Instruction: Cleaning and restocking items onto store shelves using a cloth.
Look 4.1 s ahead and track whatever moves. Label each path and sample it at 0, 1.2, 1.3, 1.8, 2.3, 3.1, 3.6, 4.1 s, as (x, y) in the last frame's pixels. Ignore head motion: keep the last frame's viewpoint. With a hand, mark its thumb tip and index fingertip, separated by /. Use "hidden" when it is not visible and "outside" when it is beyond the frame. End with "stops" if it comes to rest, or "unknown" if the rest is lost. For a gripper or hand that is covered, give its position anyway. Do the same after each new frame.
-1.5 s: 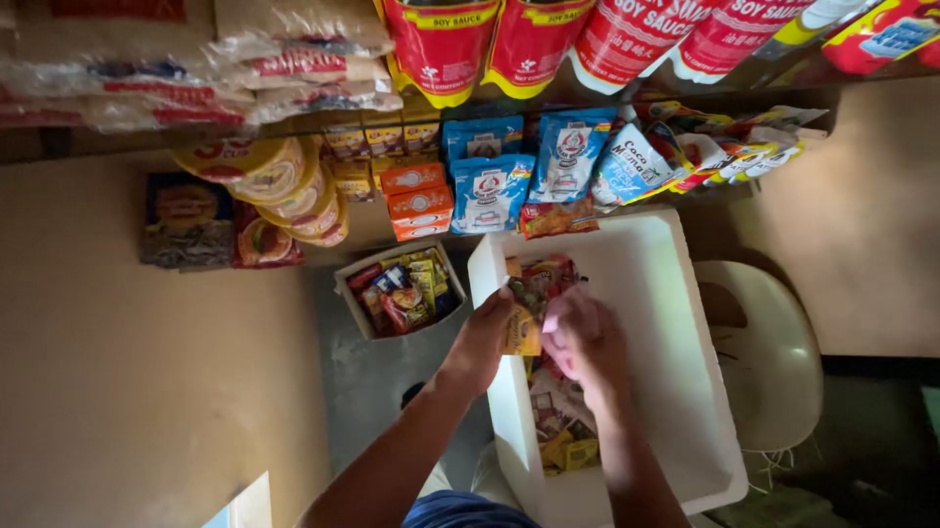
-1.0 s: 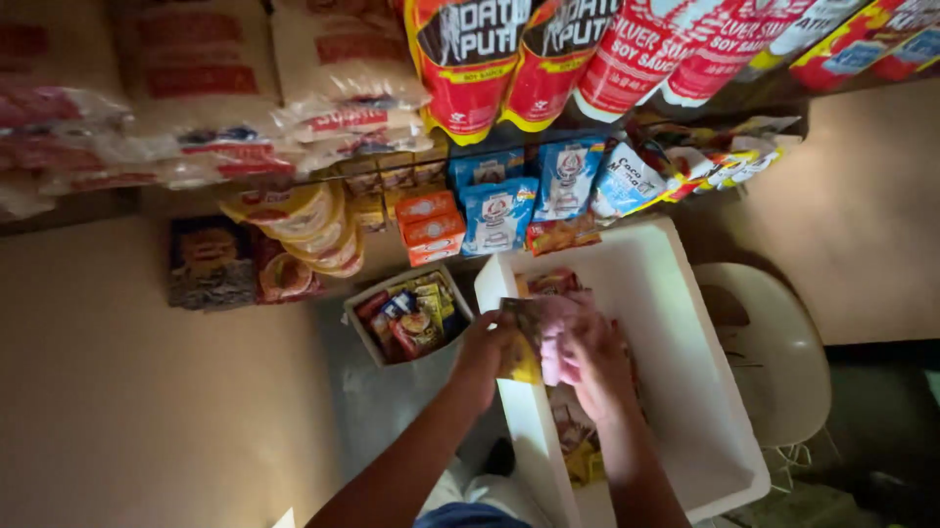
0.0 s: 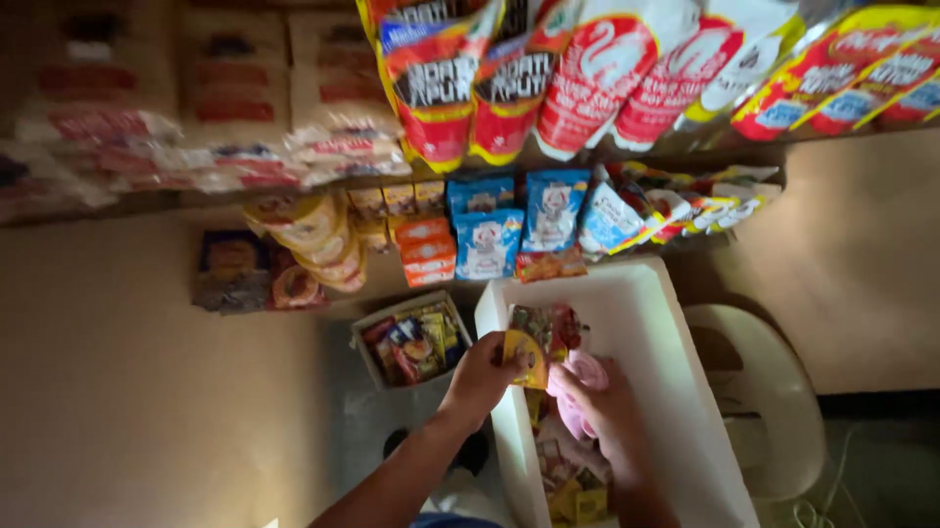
pink cloth: (579, 390) (566, 358) (575, 371) (584, 413) (585, 395) (403, 106) (398, 65) (289, 80)
yellow and brown sachet: (526, 348) (529, 331) (540, 347) (556, 388) (545, 378) hidden hidden hidden
brown sugar bag: (341, 85) (341, 85) (341, 85) hidden hidden (372, 9) outside outside
left hand: (527, 361)/(521, 347) (516, 328)/(514, 321) (528, 345)/(528, 336) (541, 391)/(540, 370) (538, 367)/(541, 348) (393, 150)/(388, 91) (324, 50)/(374, 28) (189, 11)/outside
right hand: (555, 363)/(551, 354) (550, 349)/(559, 323) (559, 364)/(570, 340) (575, 402)/(575, 391) (585, 374)/(590, 362) (421, 124)/(389, 37) (408, 76)/(397, 5) (286, 75)/outside

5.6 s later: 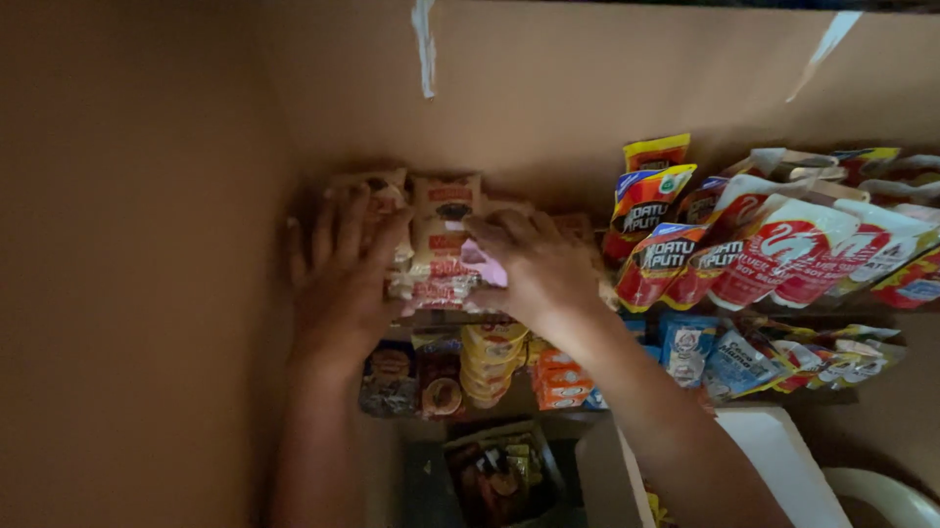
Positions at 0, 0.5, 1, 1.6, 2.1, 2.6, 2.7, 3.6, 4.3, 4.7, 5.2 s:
pink cloth: (483, 263) (472, 262) (544, 277) (604, 313) (630, 291) (492, 241) (475, 257) (545, 287) (426, 208) (488, 213) (497, 318)
brown sugar bag: (367, 213) (383, 205) (400, 213) (400, 213) (400, 213) (400, 213) (400, 213) (400, 213) hidden hidden hidden
brown sugar bag: (573, 242) (573, 242) (573, 242) (573, 242) (602, 250) (478, 204) (477, 203) (467, 202) (453, 218) (440, 232) (440, 232)
brown sugar bag: (507, 213) (507, 213) (507, 213) (507, 213) (507, 213) (515, 220) (517, 221) (533, 235) (402, 191) (364, 214) (376, 227)
left hand: (414, 310)/(403, 210) (404, 294)/(419, 211) (431, 302)/(417, 208) (576, 335)/(585, 292) (586, 291)/(585, 229) (463, 236)/(477, 179) (427, 241)/(448, 200) (492, 263)/(477, 174) (401, 245)/(321, 160) (362, 256)/(373, 196) (401, 301)/(392, 201)
right hand: (473, 304)/(465, 224) (469, 286)/(463, 216) (544, 296)/(538, 246) (606, 314)/(608, 289) (631, 284)/(644, 265) (506, 246)/(506, 212) (489, 262)/(479, 229) (531, 290)/(539, 239) (419, 216)/(434, 187) (468, 224)/(472, 198) (473, 333)/(489, 282)

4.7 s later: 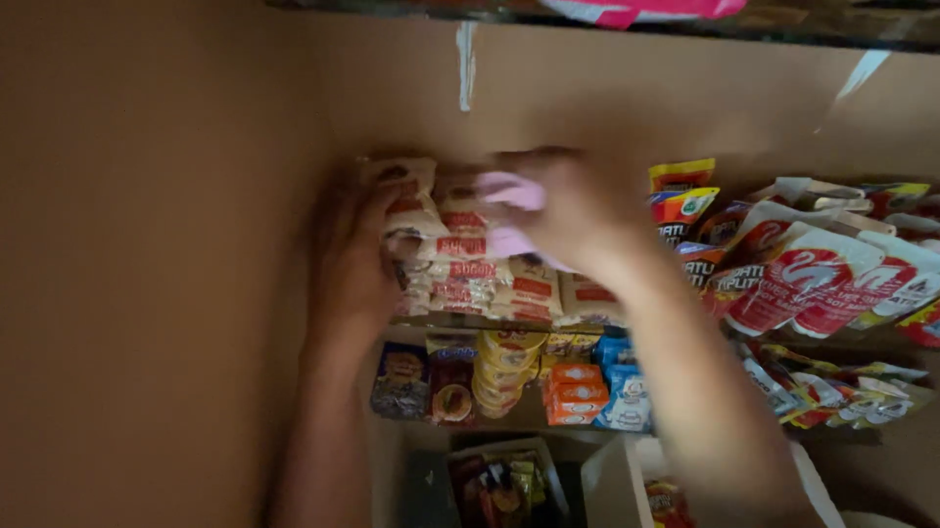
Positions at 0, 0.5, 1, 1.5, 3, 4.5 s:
pink cloth: (508, 211) (511, 316) (519, 335) (502, 336) (502, 326) (462, 368)
brown sugar bag: (399, 198) (374, 194) stops
left hand: (384, 246)/(399, 188) (419, 293)/(417, 194) (388, 266)/(411, 192) (379, 257)/(399, 190) (419, 300)/(397, 283) (452, 274)/(460, 212)
right hand: (489, 220)/(494, 196) (486, 329)/(504, 281) (496, 335)/(495, 300) (477, 334)/(473, 295) (531, 340)/(514, 296) (442, 345)/(452, 273)

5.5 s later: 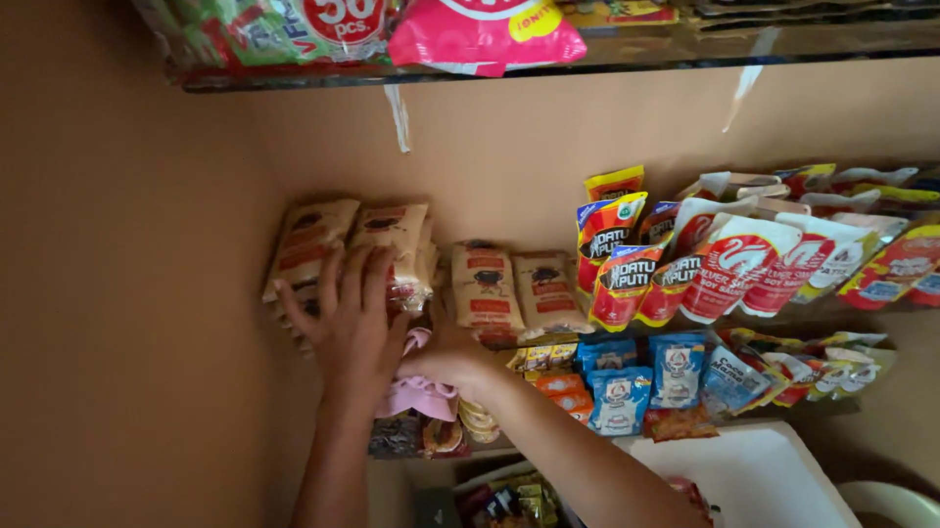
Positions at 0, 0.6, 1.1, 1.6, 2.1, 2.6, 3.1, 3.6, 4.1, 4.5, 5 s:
pink cloth: (417, 384) (467, 387) (427, 322) (426, 326) (502, 314) (493, 326) (519, 349) (502, 351) (366, 296) (377, 311) (435, 288)
brown sugar bag: (485, 289) (485, 289) (485, 289) (485, 289) (485, 289) (462, 283) (472, 268) (450, 237) (279, 220) (272, 233) (264, 246)
left hand: (405, 318)/(384, 253) (401, 309)/(390, 257) (383, 330)/(319, 244) (375, 326)/(324, 252) (440, 324)/(421, 291) (466, 305)/(437, 298) (493, 286)/(471, 276) (452, 261)/(420, 234) (272, 227)/(198, 215) (297, 252)/(239, 231) (287, 277)/(283, 237)
right hand: (391, 372)/(412, 298) (455, 404)/(442, 344) (414, 309)/(397, 264) (404, 306)/(390, 240) (493, 334)/(490, 289) (479, 334)/(477, 289) (501, 321)/(497, 277) (503, 266)/(491, 260) (318, 222)/(319, 227) (317, 259)/(319, 251) (390, 235)/(384, 230)

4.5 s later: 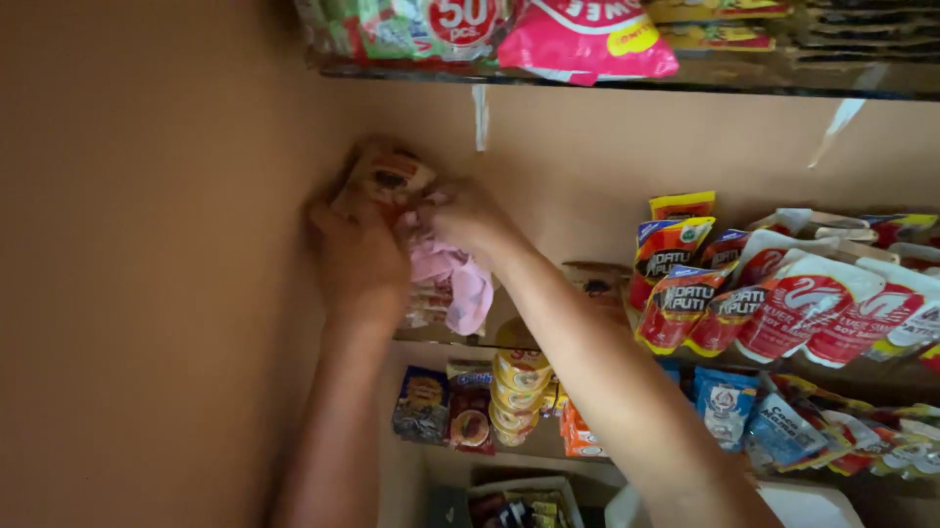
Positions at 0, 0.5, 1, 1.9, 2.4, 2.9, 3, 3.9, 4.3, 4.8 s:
pink cloth: (455, 279) (515, 269) (506, 277) (583, 343) (604, 361) (459, 258) (464, 265) (519, 276) (516, 296) (522, 309)
brown sugar bag: (596, 289) (596, 289) (596, 289) (585, 297) (546, 287) (402, 161) (401, 159) (384, 165) (390, 179) (390, 179)
left hand: (401, 206)/(357, 175) (388, 227)/(394, 189) (459, 196)/(443, 159) (542, 311)/(532, 316) (535, 289)/(540, 270) (409, 161)/(408, 144) (417, 153)/(408, 144) (437, 149)/(434, 138) (491, 201)/(476, 178) (531, 263)/(510, 200)
right hand: (413, 217)/(415, 210) (484, 209)/(479, 203) (460, 220)/(465, 218) (587, 333)/(582, 318) (584, 303)/(598, 276) (434, 195)/(429, 179) (439, 202)/(432, 180) (487, 216)/(477, 203) (511, 270)/(505, 261) (506, 276)/(500, 274)

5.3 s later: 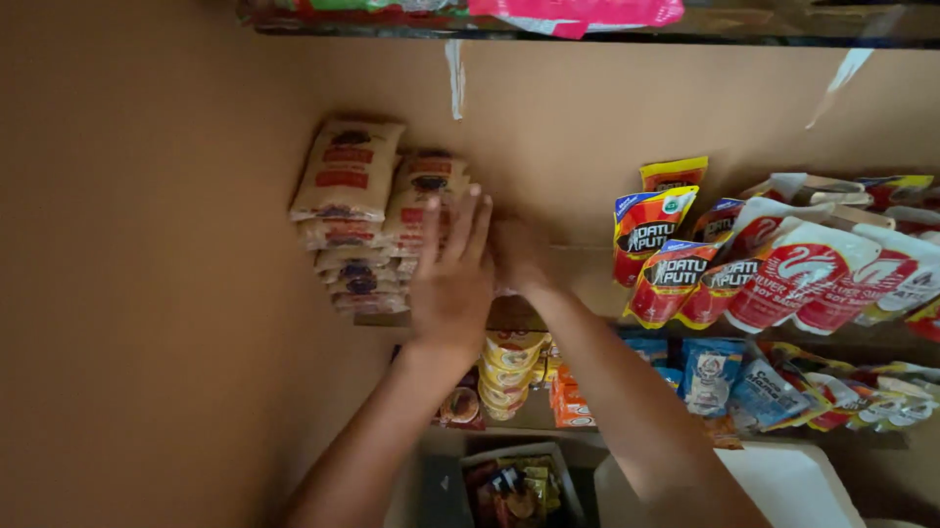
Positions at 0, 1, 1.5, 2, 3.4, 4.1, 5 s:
pink cloth: (504, 287) (512, 316) (514, 349) (619, 364) (681, 392) (643, 395) (592, 368)
red Datu Puti soy sauce pouch: (668, 280) (668, 280) (668, 280) (668, 280) (668, 280) (683, 283) (566, 240)
red Datu Puti soy sauce pouch: (649, 227) (649, 227) (649, 227) (649, 227) (658, 225) (671, 226) (527, 201)
left hand: (480, 270)/(475, 231) (454, 295)/(471, 257) (449, 294)/(474, 251) (571, 289)/(571, 251) (649, 291)/(624, 230) (655, 225)/(654, 216) (509, 194)/(500, 187)
right hand: (480, 265)/(475, 267) (484, 285)/(478, 270) (487, 297)/(482, 268) (617, 328)/(613, 307) (673, 355)/(713, 327) (634, 363)/(668, 317) (567, 323)/(567, 280)

